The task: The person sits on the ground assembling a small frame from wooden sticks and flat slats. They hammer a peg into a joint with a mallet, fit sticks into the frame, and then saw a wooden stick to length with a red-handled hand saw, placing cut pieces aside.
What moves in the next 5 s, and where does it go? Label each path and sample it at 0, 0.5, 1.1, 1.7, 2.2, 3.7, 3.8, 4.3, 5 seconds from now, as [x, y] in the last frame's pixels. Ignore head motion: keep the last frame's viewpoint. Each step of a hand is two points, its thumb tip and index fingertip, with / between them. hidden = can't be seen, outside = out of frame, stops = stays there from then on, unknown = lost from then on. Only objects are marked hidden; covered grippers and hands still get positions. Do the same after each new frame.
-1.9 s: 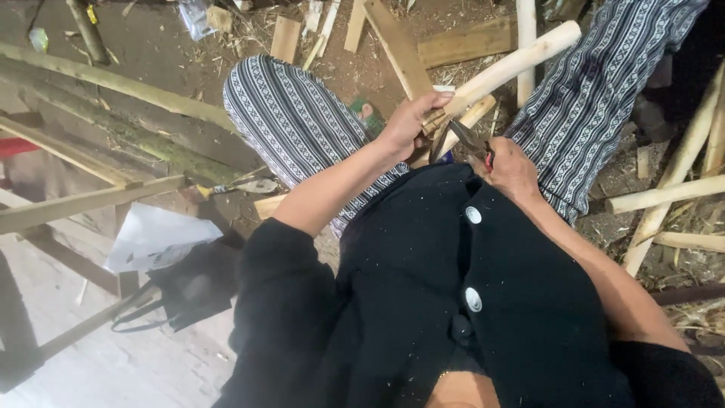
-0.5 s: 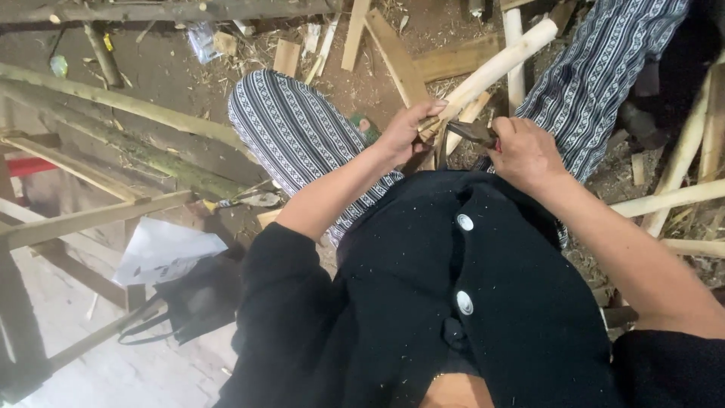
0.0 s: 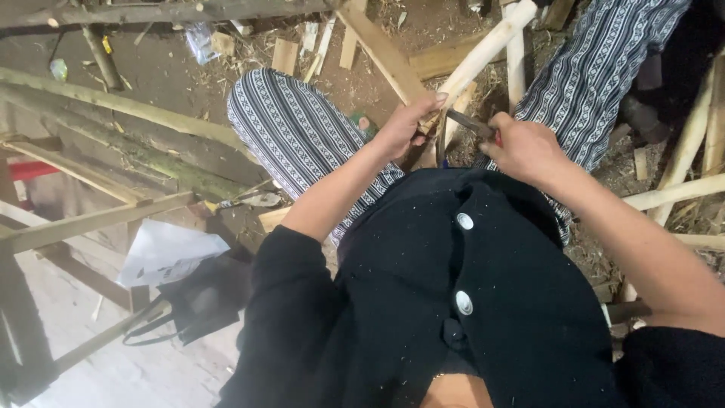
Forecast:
red-handled pliers: [487, 133] [490, 142] [500, 108] [491, 115] [503, 155] [550, 118] [545, 111] [515, 70] [475, 88]
pale stick joined to a brown slat: [444, 88] [457, 93] [451, 76] [451, 70] [462, 80] [381, 33] [385, 37] [395, 44] [356, 46]
yellowish stick joined to a pale slat: [453, 122] [451, 136] [463, 127] [454, 127] [461, 117] [486, 90] [490, 94] [471, 52] [448, 23]
left hand: [443, 99]/[438, 108] [453, 114]/[450, 102] [450, 78]/[442, 95] [461, 82]/[450, 80] [455, 96]/[461, 80] [377, 38]/[386, 38] [381, 38]/[390, 39] [368, 34]/[409, 47] [332, 38]/[360, 25]
right hand: [489, 147]/[497, 130] [476, 162]/[494, 156] [489, 106]/[510, 100] [484, 132]/[500, 122] [469, 161]/[485, 163] [541, 119]/[560, 118] [533, 114]/[553, 112] [494, 79]/[511, 84] [454, 97]/[470, 96]

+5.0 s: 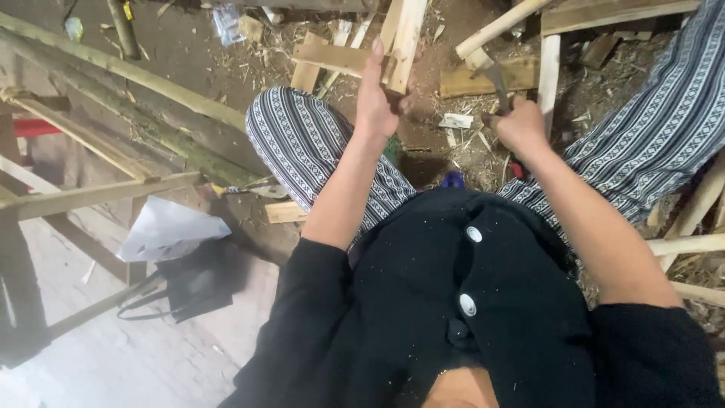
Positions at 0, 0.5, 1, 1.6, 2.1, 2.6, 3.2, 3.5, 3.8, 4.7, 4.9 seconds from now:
red-handled pliers: [505, 111] [526, 152] [540, 136] [552, 111] [576, 87] [579, 92] [534, 89] [480, 106] [477, 105] [470, 111] [471, 122]
pale stick joined to a brown slat: [399, 57] [415, 61] [417, 63] [445, 69] [434, 65] [444, 63] [441, 88] [436, 95] stops
yellowish stick joined to a pale slat: [487, 40] [475, 65] stops
left hand: [377, 47]/[405, 36] [391, 49]/[421, 45] [394, 47]/[433, 52] [417, 52]/[464, 70] [412, 52]/[455, 62] [443, 61]/[455, 74] [439, 87]/[448, 91] [441, 94]/[443, 100] stops
right hand: [484, 118]/[498, 118] [521, 145]/[528, 136] [534, 144]/[537, 127] [541, 126]/[547, 111] [561, 105]/[586, 78] [555, 108]/[565, 107] [524, 110]/[524, 101] [480, 127]/[478, 115] [481, 129]/[477, 107] [475, 125]/[476, 112] [478, 132]/[481, 132]

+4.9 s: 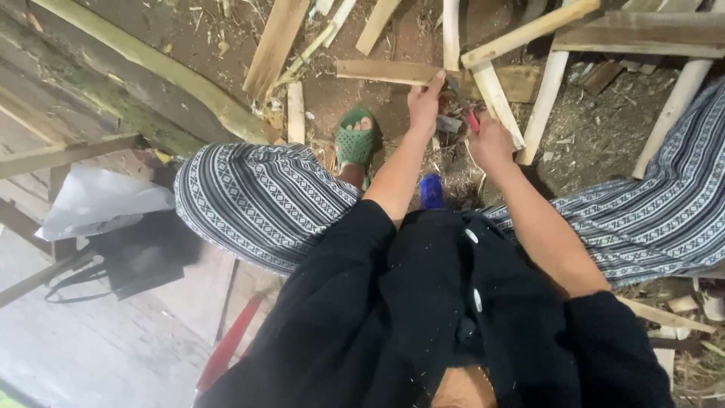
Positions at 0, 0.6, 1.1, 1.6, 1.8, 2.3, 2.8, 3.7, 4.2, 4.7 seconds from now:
red-handled pliers: [469, 113] [469, 114] [470, 107] [470, 109] [484, 110] [469, 112] [469, 110] [469, 102] [489, 87] [589, 99]
pale stick joined to a brown slat: [431, 71] [431, 71] [429, 72] [426, 72] [427, 71] [427, 74] [425, 71] [422, 73] [423, 61] [428, 52]
left hand: [439, 74]/[435, 75] [427, 71]/[431, 73] [432, 73]/[434, 77] [430, 71]/[432, 77] [430, 70]/[432, 76] [430, 71]/[433, 79] [427, 70]/[429, 76] [425, 70]/[431, 81] [425, 62]/[430, 71] [420, 53]/[427, 56]
right hand: [474, 127]/[477, 127] [477, 134]/[476, 128] [473, 123]/[480, 120] [469, 121]/[476, 122] [472, 115]/[480, 111] [469, 119]/[477, 124] [471, 121]/[476, 124] [470, 112]/[477, 115] [485, 101]/[497, 84] [570, 98]/[584, 106]

